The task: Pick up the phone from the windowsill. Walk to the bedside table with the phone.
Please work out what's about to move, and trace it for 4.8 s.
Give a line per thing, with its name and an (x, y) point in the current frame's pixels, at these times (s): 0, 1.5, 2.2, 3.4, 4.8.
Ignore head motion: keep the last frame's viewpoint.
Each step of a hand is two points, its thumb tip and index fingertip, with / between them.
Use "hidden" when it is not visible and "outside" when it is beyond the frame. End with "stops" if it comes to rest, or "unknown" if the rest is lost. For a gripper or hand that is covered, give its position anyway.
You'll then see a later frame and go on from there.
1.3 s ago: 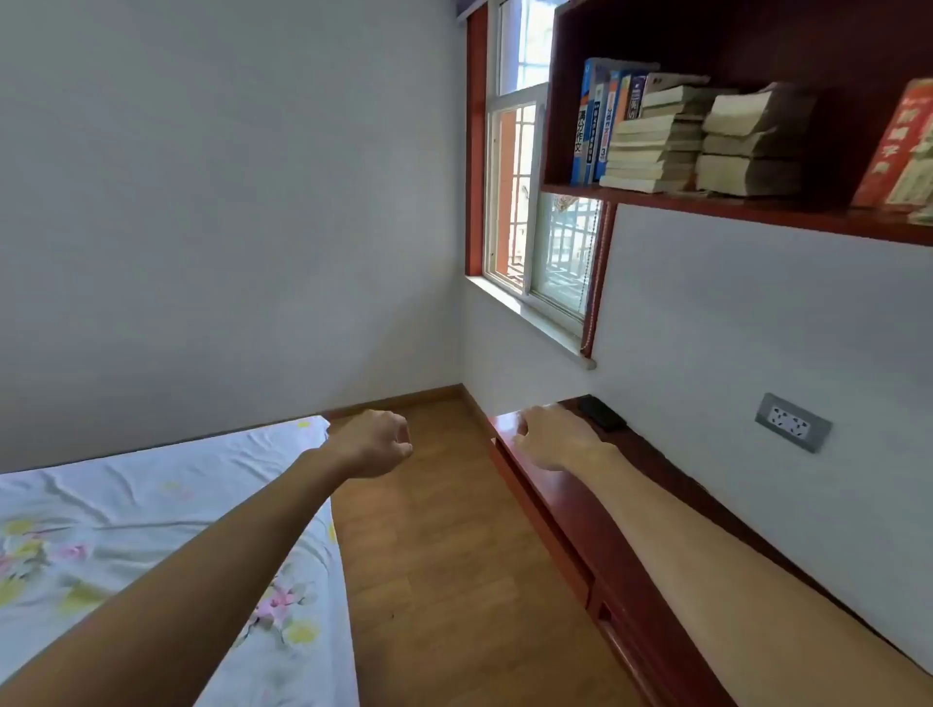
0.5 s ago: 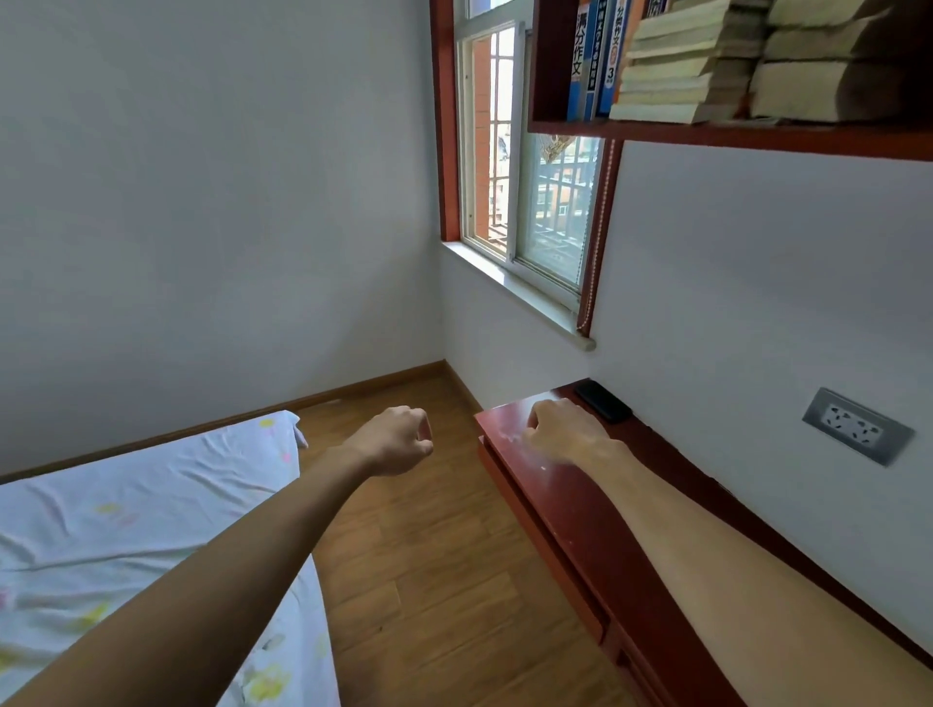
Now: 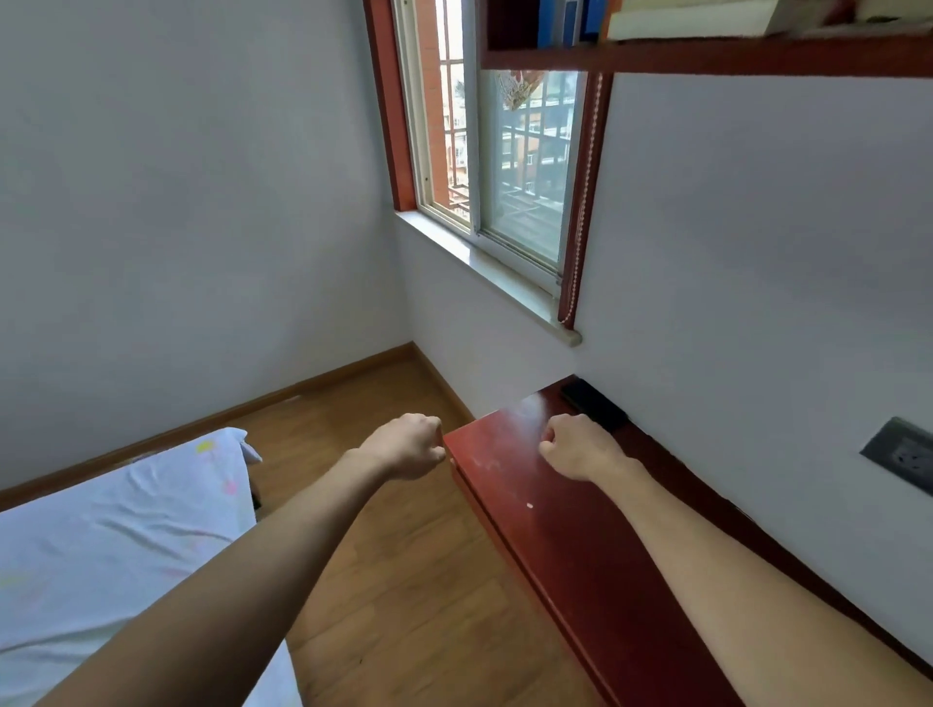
black smartphone with blue case: (593, 404) (583, 389) (569, 394) (301, 322) (116, 271)
left hand: (443, 447)/(434, 449) (533, 386)/(532, 390) (521, 388)/(521, 395) (269, 334)/(264, 328) (93, 271)/(88, 274)
right hand: (550, 442)/(547, 452) (591, 412)/(610, 416) (555, 419)/(605, 415) (296, 342)/(317, 327) (132, 278)/(137, 284)

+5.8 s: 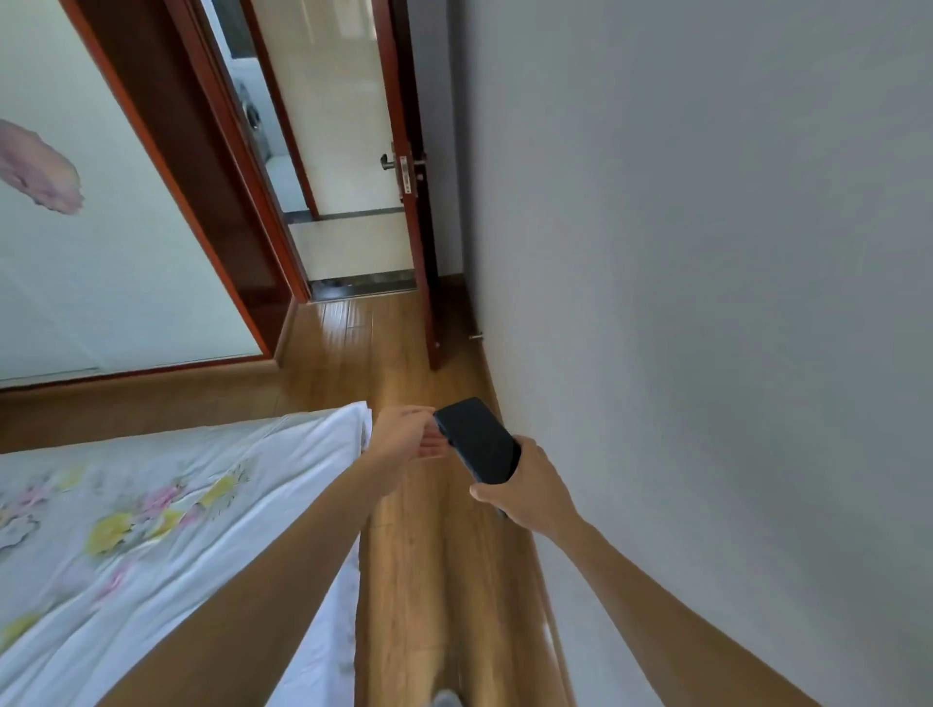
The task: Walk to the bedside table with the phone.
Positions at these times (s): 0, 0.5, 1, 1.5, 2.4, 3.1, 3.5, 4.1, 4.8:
black smartphone with blue case: (480, 442) (419, 303) (362, 232) (274, 223) (65, 232) outside outside outside outside
left hand: (434, 425)/(443, 417) (383, 297)/(392, 297) (333, 233)/(340, 238) (245, 230)/(253, 232) (36, 245)/(46, 240) outside outside outside outside
right hand: (468, 491)/(497, 448) (412, 327)/(431, 307) (365, 246)/(374, 231) (286, 233)/(284, 228) (84, 234)/(76, 238) outside outside outside outside

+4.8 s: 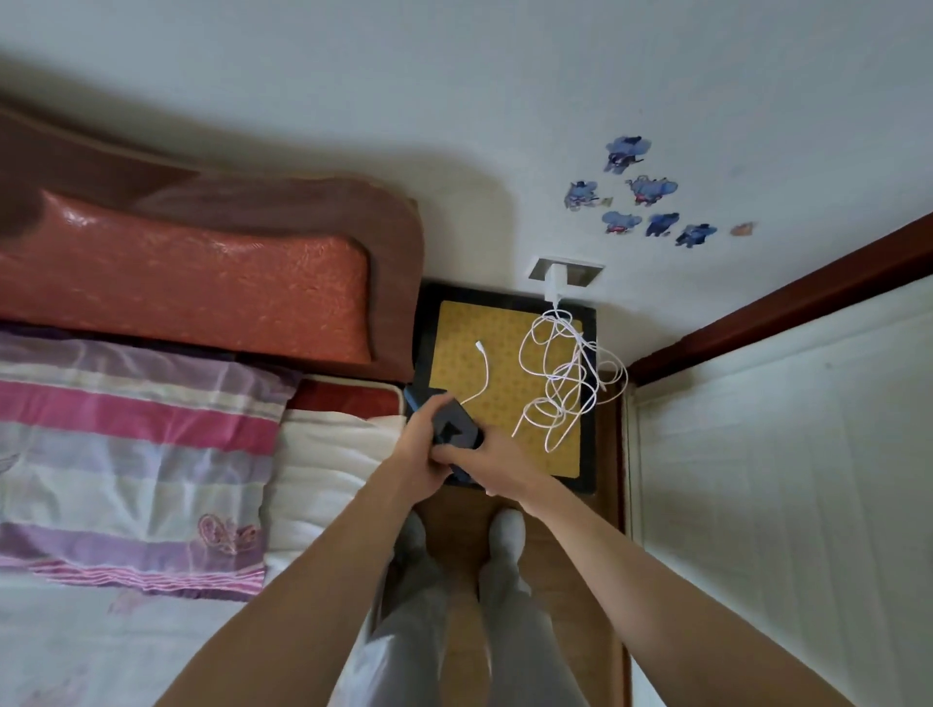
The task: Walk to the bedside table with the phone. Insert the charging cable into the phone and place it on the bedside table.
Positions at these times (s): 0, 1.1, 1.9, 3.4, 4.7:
black smartphone with blue case: (446, 423) (430, 405) (490, 405) (475, 398) (456, 405)
white charging cable: (563, 379) (563, 369) (602, 354) (646, 366) (636, 370)
left hand: (459, 398)/(468, 415) (413, 379)/(434, 384) (501, 384)/(487, 385) (472, 344)/(477, 376) (453, 360)/(411, 390)
right hand: (428, 448)/(443, 442) (489, 363)/(485, 355) (531, 355)/(558, 389) (543, 403)/(533, 394) (529, 421)/(522, 391)

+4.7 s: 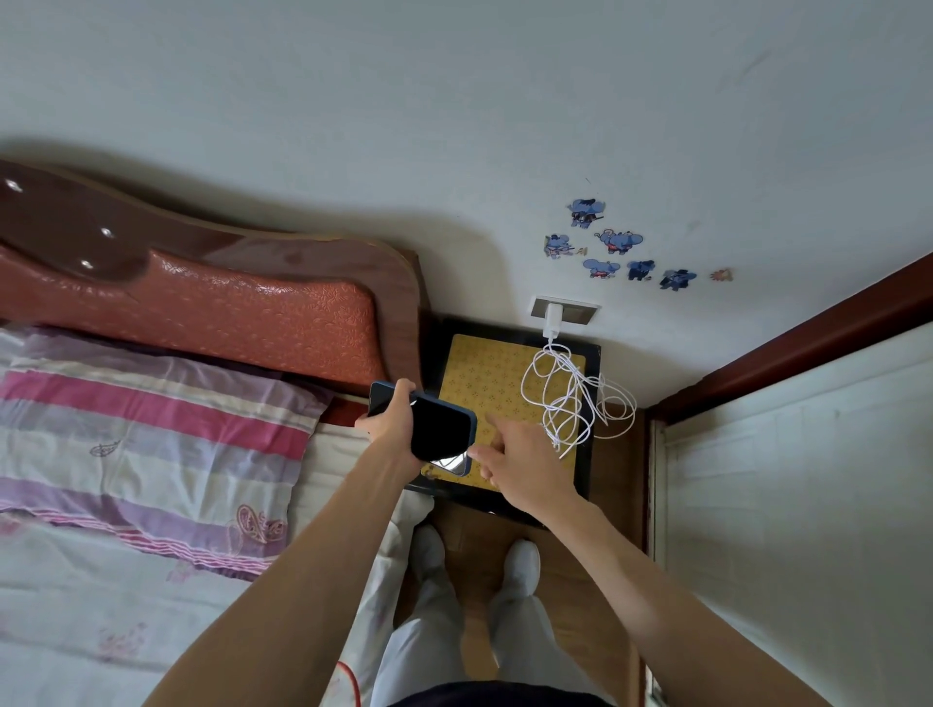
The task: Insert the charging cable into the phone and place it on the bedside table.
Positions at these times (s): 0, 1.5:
black smartphone with blue case: (424, 424) (474, 409)
left hand: (420, 386)/(391, 409) (470, 409)/(475, 408)
right hand: (473, 440)/(476, 415) (465, 420)/(487, 423)

